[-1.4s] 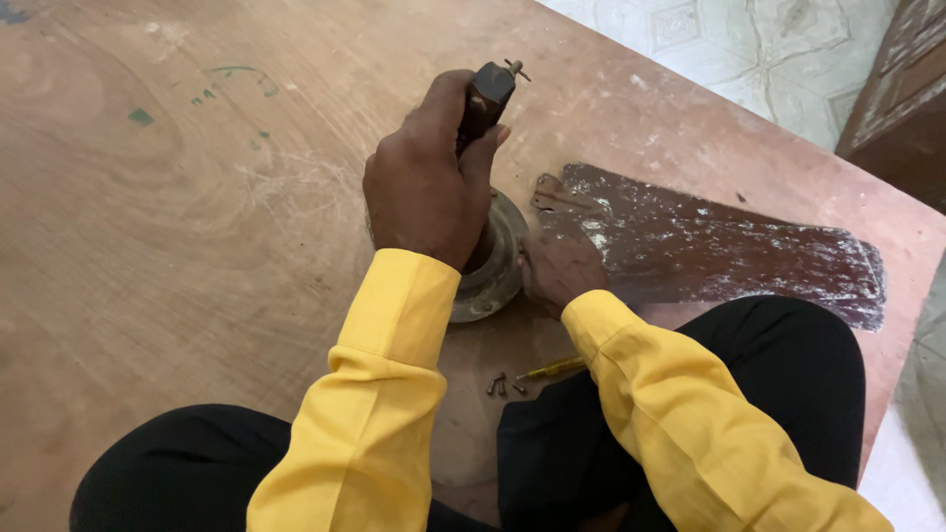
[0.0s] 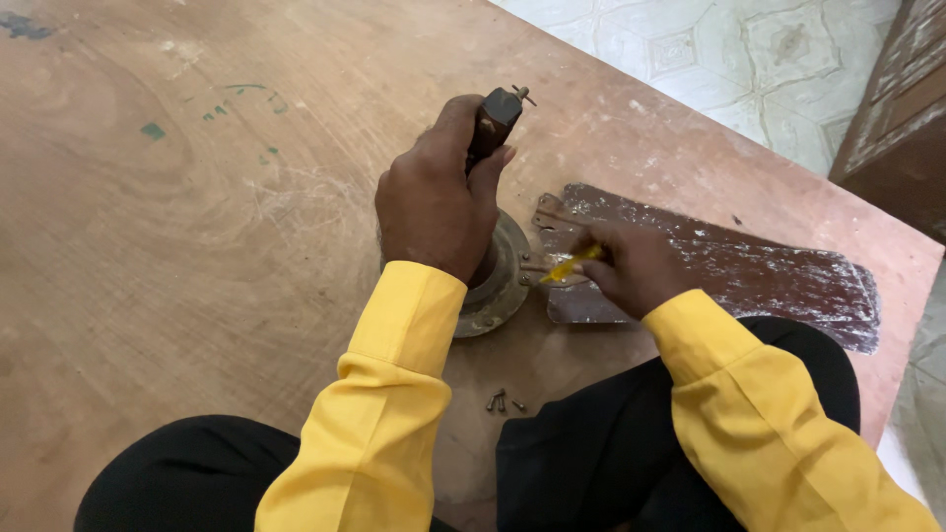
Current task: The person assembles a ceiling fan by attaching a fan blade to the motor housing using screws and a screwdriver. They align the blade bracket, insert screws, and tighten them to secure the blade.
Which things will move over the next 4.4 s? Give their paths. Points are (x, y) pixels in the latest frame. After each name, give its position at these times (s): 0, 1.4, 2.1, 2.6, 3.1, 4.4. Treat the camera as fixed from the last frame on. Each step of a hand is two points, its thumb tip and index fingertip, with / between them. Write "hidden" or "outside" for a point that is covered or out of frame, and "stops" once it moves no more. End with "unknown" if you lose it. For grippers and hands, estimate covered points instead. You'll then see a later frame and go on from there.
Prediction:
yellow screwdriver: (568, 266) (544, 249) (544, 253) (544, 255) (534, 261) (538, 267)
right hand: (576, 268)/(579, 248) (549, 241)/(552, 208) (545, 242)/(551, 215) (545, 241)/(553, 214) (530, 249)/(529, 218) (548, 251)/(543, 228)

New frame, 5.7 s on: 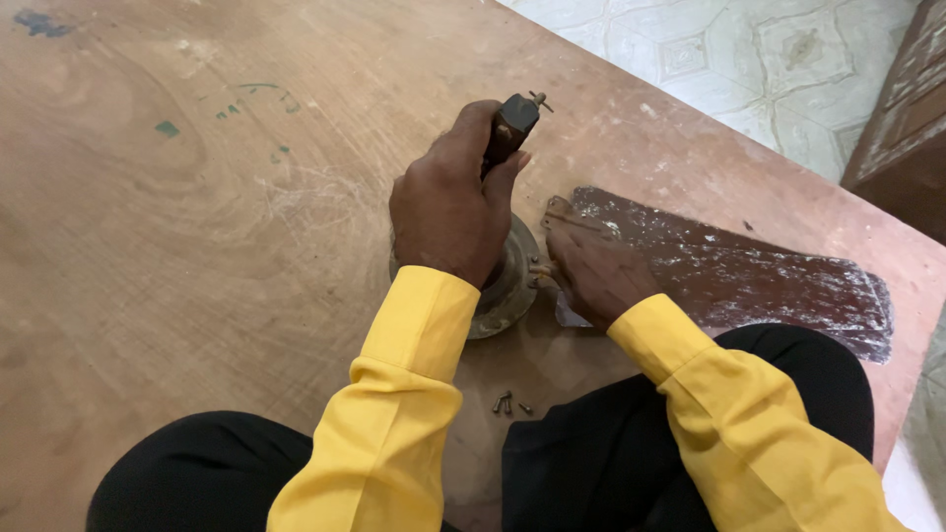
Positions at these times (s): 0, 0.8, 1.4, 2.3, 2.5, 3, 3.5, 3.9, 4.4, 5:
right hand: (547, 264)/(551, 229) (557, 265)/(559, 239) (549, 268)/(563, 250) (538, 266)/(556, 248) (558, 266)/(559, 250) (550, 262)/(555, 233) (539, 265)/(551, 227) (543, 265)/(558, 242) (538, 263)/(550, 228) (545, 271)/(557, 248)

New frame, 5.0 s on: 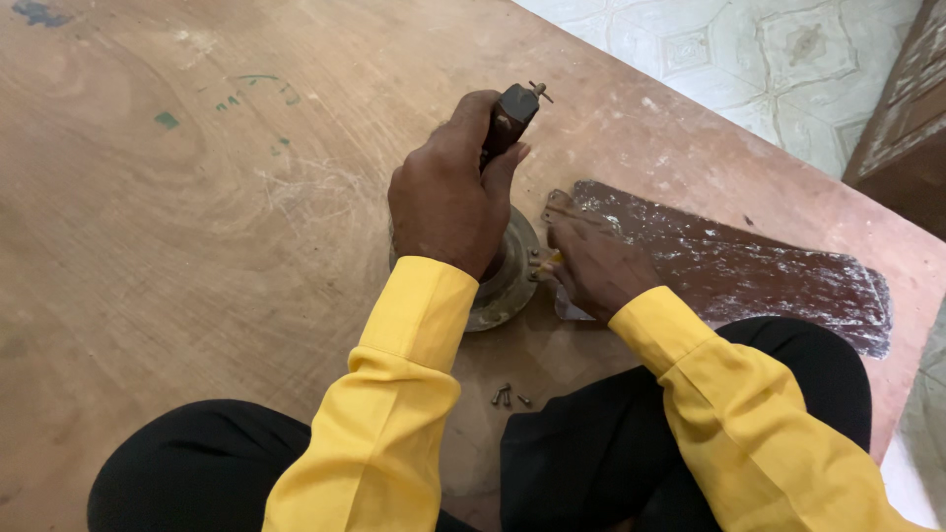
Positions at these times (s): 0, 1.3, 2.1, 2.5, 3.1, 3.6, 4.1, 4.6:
right hand: (547, 265)/(559, 242) (542, 260)/(558, 232) (556, 262)/(558, 243) (550, 255)/(551, 213) (553, 260)/(565, 244) stops

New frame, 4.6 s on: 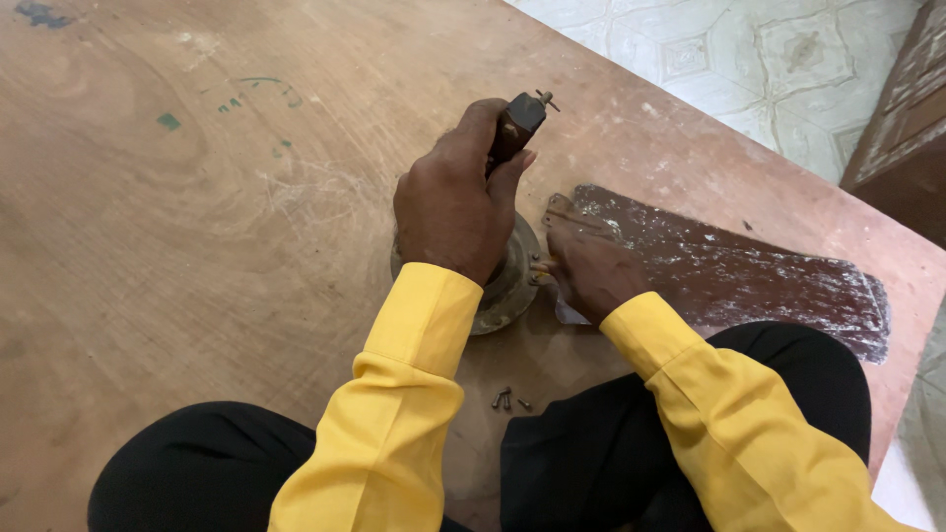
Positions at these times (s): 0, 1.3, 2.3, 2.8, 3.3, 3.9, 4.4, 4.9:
ceiling fan motor housing with downrod: (494, 270) (497, 267) (506, 268) (510, 264) (504, 253) (495, 253) (473, 259) (476, 264)
brown paint-flecked fan blade: (724, 288) (724, 288) (724, 288) (743, 263) (642, 140) (528, 72) (443, 60) (392, 72)
yellow screwdriver: (545, 272) hidden (554, 414) stops
left hand: (532, 149)/(505, 110) (535, 170)/(517, 110) (525, 188)/(559, 131) (505, 187)/(521, 124) (502, 173)/(490, 110) (488, 169)/(452, 127) stops
right hand: (546, 262)/(562, 250) (558, 384)/(552, 376) (547, 395)/(573, 374) (559, 357)/(582, 343) (554, 313)/(577, 277) (515, 348)/(534, 293) (509, 341)/(528, 285) (513, 333)/(523, 270)

